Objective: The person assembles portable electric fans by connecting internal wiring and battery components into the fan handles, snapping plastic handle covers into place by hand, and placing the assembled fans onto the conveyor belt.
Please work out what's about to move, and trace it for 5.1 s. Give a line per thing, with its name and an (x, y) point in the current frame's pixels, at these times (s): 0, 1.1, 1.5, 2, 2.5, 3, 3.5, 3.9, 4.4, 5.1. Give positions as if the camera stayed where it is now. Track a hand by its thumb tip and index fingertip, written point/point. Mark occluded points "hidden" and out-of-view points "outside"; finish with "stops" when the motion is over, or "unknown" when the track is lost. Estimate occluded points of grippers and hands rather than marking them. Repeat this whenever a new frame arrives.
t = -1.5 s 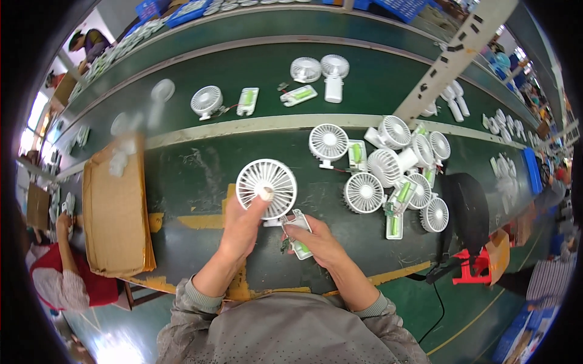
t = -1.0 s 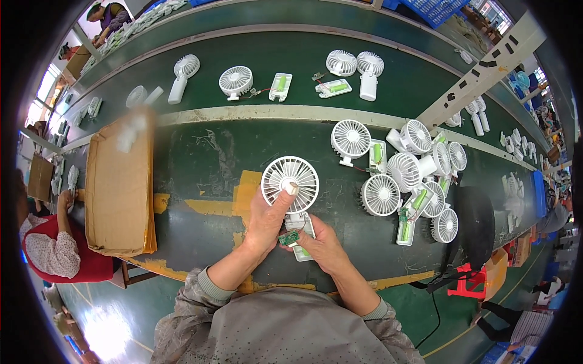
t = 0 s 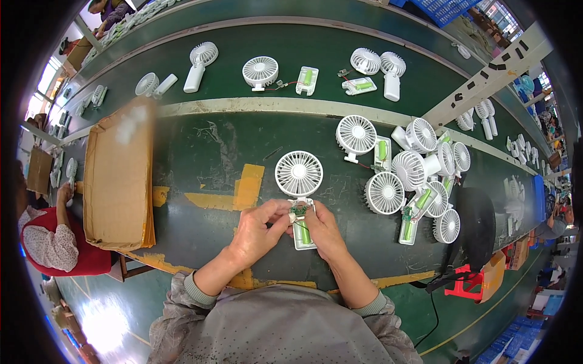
left hand: (288, 217)/(290, 206) (281, 215)/(283, 211) (283, 213)/(285, 209) (284, 214)/(284, 209) (280, 223)/(294, 208) (287, 222)/(296, 210) (282, 217)/(292, 207) (288, 227)/(292, 220) (283, 219)/(281, 215) (254, 201)/(251, 200)
right hand: (304, 205)/(295, 208) (314, 201)/(295, 203) (313, 201)/(296, 203) (307, 204)/(295, 204) (299, 218)/(292, 203) (298, 217)/(293, 200) (298, 198)/(291, 201) (303, 200)/(297, 199) (298, 197)/(292, 197) (303, 196)/(296, 196)

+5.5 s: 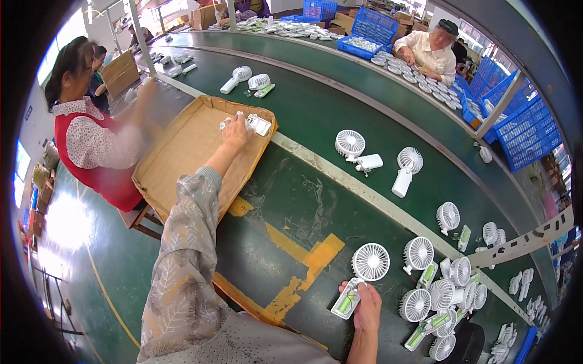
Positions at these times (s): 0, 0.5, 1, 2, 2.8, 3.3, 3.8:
white handheld fan with green battery: (365, 271) (365, 268) (363, 267) (362, 264) (357, 260) (355, 260) (362, 263)
white plastic handle cover: (239, 122) (274, 151) (326, 268) (346, 292) (340, 287) (337, 285) (345, 288)
left hand: (250, 131)/(243, 119) (258, 164)/(263, 159) (304, 280)/(310, 252) (329, 306)/(335, 279) (323, 299)/(334, 274) (323, 302)/(331, 274) (330, 306)/(336, 279)
right hand: (362, 284)/(354, 281) (360, 281)/(352, 277) (357, 280)/(350, 276) (351, 293)/(348, 273) (342, 282)/(342, 264) (338, 281)/(340, 264) (347, 290)/(349, 271)

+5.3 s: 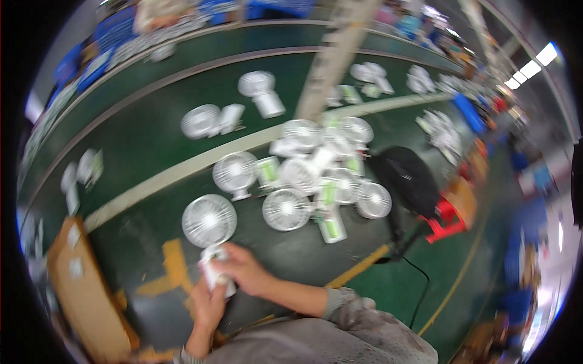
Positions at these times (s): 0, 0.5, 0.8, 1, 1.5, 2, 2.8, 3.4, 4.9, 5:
white handheld fan with green battery: (211, 231) (197, 214) (212, 209) (228, 215) (225, 211) (123, 144) (208, 123) stops
white handheld fan with green battery: (89, 167) (89, 167) (89, 167) (89, 167) (89, 167) (89, 167) (121, 178) (145, 293) stops
white plastic handle cover: (217, 272) (194, 252) (203, 244) (221, 250) (218, 246) (120, 159) (211, 141) stops
left hand: (221, 279)/(222, 278) (205, 255)/(212, 254) (218, 255)/(213, 248) (235, 264)/(220, 260) (231, 258)/(219, 246) (160, 161)/(151, 144) (141, 183)/(145, 182) (195, 283)/(169, 259) (152, 270)/(176, 253) (157, 272)/(182, 254)
right hand: (214, 262)/(207, 254) (223, 247)/(213, 238) (223, 242)/(217, 224) (232, 239)/(225, 226) (233, 230)/(224, 220) (220, 242)/(212, 238) (225, 238)/(217, 236) (222, 258)/(215, 245) (213, 258)/(211, 268) (213, 257)/(212, 267)

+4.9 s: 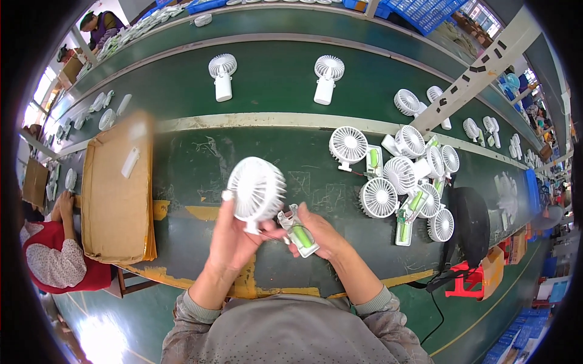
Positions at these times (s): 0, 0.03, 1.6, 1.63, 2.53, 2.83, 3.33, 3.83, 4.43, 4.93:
white handheld fan with green battery: (261, 197) (266, 201) (286, 195) (287, 196) (290, 196) (288, 196) (288, 195) (286, 194) (307, 197) (304, 201)
left hand: (226, 194)/(262, 188) (231, 197)/(268, 192) (277, 227)/(277, 221) (276, 227)/(276, 222) (278, 227)/(276, 222) (277, 228)/(275, 223) (276, 233)/(289, 220) (284, 237)/(292, 222) (294, 240)/(303, 230) (273, 232)/(273, 231)
right hand: (294, 211)/(281, 220) (293, 209)/(281, 220) (297, 218)/(285, 221) (299, 217)/(286, 220) (301, 215)/(287, 218) (300, 217)/(287, 218) (299, 221)/(287, 218) (293, 230)/(285, 216) (292, 215)/(285, 214) (279, 210)/(274, 213)

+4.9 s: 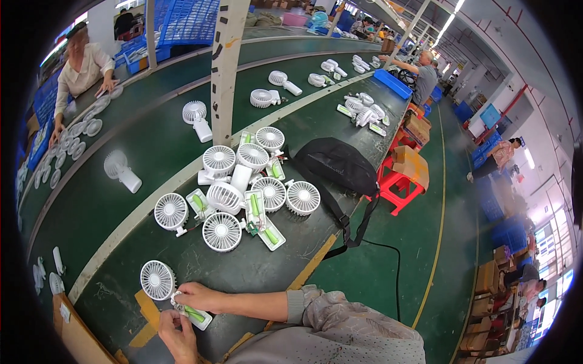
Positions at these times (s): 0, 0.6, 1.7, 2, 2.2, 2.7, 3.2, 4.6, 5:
white handheld fan with green battery: (166, 287) (177, 279) (173, 276) (168, 280) (172, 280) (169, 282) (166, 285) stops
white plastic handle cover: hidden hidden (79, 313) (156, 320) (167, 322) (170, 320) (186, 312) stops
left hand: (181, 319)/(180, 319) (178, 326)/(173, 320) (79, 318)/(77, 315) (156, 335)/(158, 332) (177, 351)/(160, 344) (184, 331)/(163, 329) (200, 324)/(172, 313) (209, 323)/(180, 313) (202, 325)/(173, 312)
right hand: (174, 299)/(176, 302) (189, 291)/(185, 295) (185, 287)/(181, 290) (179, 290)/(177, 294) (182, 290)/(180, 295) (182, 292)/(177, 295) (190, 303)/(174, 299) (192, 306)/(174, 298) (186, 296)/(175, 298)

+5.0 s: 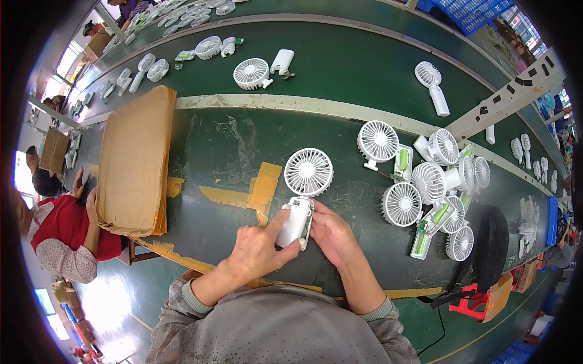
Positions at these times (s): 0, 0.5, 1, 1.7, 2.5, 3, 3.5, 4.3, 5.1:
white handheld fan with green battery: (306, 184) (309, 186) (309, 186) (310, 186) (311, 185) (309, 186) (306, 185) (308, 187) (323, 184)
white plastic handle cover: (294, 223) (273, 207) (277, 208) (273, 198) (273, 198) (268, 204) (297, 223) (299, 226) (308, 224)
left hand: (296, 245)/(283, 209) (278, 228)/(261, 198) (282, 230)/(264, 199) (294, 230)/(295, 224) (288, 247)/(293, 240) (267, 224)/(253, 202) (296, 245)/(284, 211) (299, 250)/(288, 218) (309, 234)/(305, 233)
right hand: (316, 213)/(299, 200) (309, 205)/(299, 204) (312, 203)/(301, 202) (311, 204)/(302, 203) (312, 204)/(302, 203) (316, 210)/(303, 201) (312, 224)/(298, 200) (300, 218)/(298, 202) (316, 214)/(308, 197)

